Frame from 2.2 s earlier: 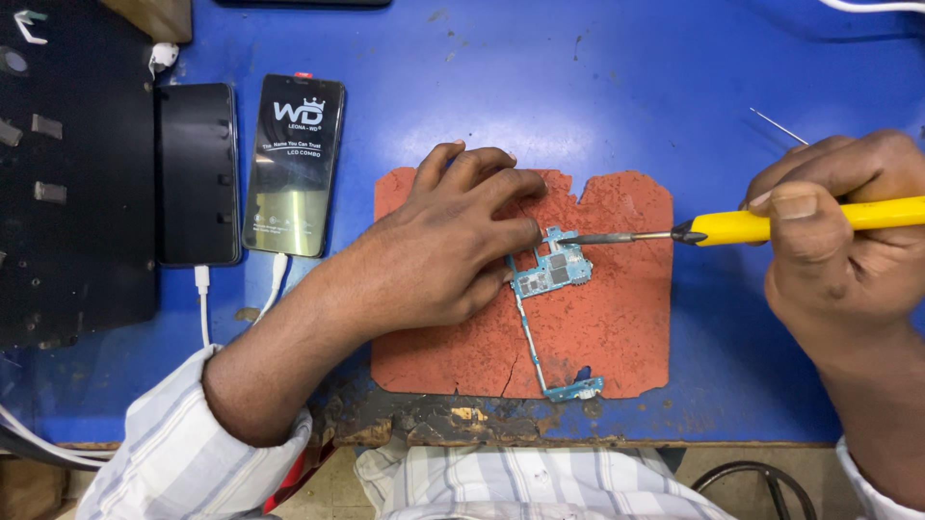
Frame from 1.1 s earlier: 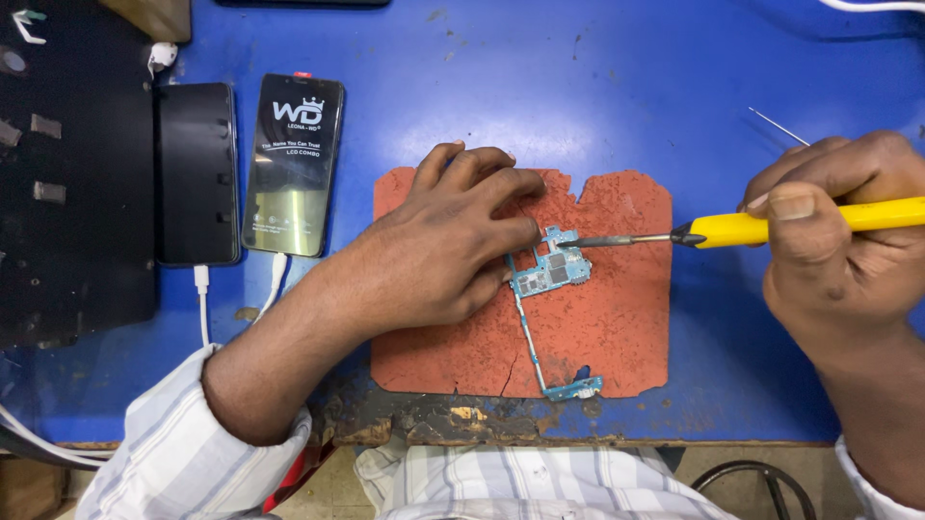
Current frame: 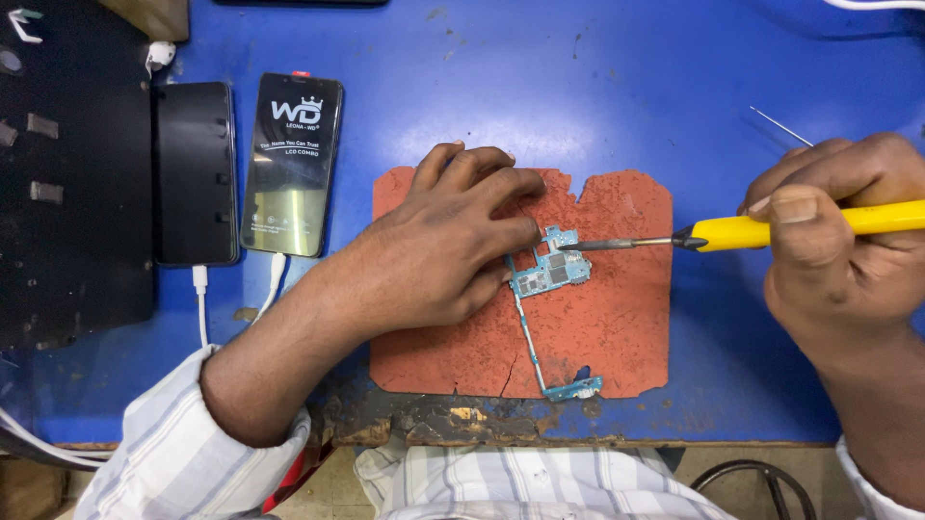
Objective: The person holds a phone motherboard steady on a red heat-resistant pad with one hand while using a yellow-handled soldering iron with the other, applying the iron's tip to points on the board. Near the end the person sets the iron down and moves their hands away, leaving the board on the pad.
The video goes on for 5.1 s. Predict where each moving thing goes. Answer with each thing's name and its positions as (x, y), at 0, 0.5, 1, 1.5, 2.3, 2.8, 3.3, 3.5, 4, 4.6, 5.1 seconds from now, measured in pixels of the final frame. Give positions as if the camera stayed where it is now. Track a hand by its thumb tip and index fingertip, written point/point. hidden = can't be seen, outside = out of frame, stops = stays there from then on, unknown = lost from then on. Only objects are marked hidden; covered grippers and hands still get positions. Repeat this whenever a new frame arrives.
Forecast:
right hand: (791, 190)/(800, 207) (790, 193)/(800, 205) (791, 190)/(799, 208) (791, 192)/(800, 204) (791, 187)/(802, 204) (793, 183)/(802, 207) (791, 187)/(802, 209) (791, 183)/(792, 209) (756, 180)/(756, 209) stops

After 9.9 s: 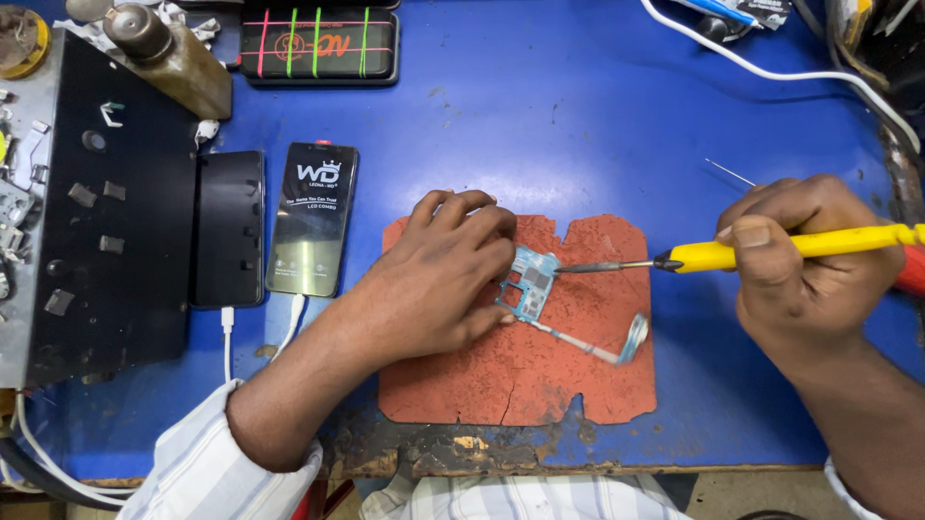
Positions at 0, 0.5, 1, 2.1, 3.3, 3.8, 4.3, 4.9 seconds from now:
yellow-handled soldering iron: (720, 256) (725, 259) (724, 266) (697, 288) stops
left hand: (502, 323)/(498, 270) (484, 296)/(545, 259) (504, 323)/(502, 251) (519, 331)/(514, 260) stops
right hand: (751, 217)/(756, 236) (759, 218)/(764, 242) (755, 225)/(758, 248) (707, 265)/(719, 267) stops

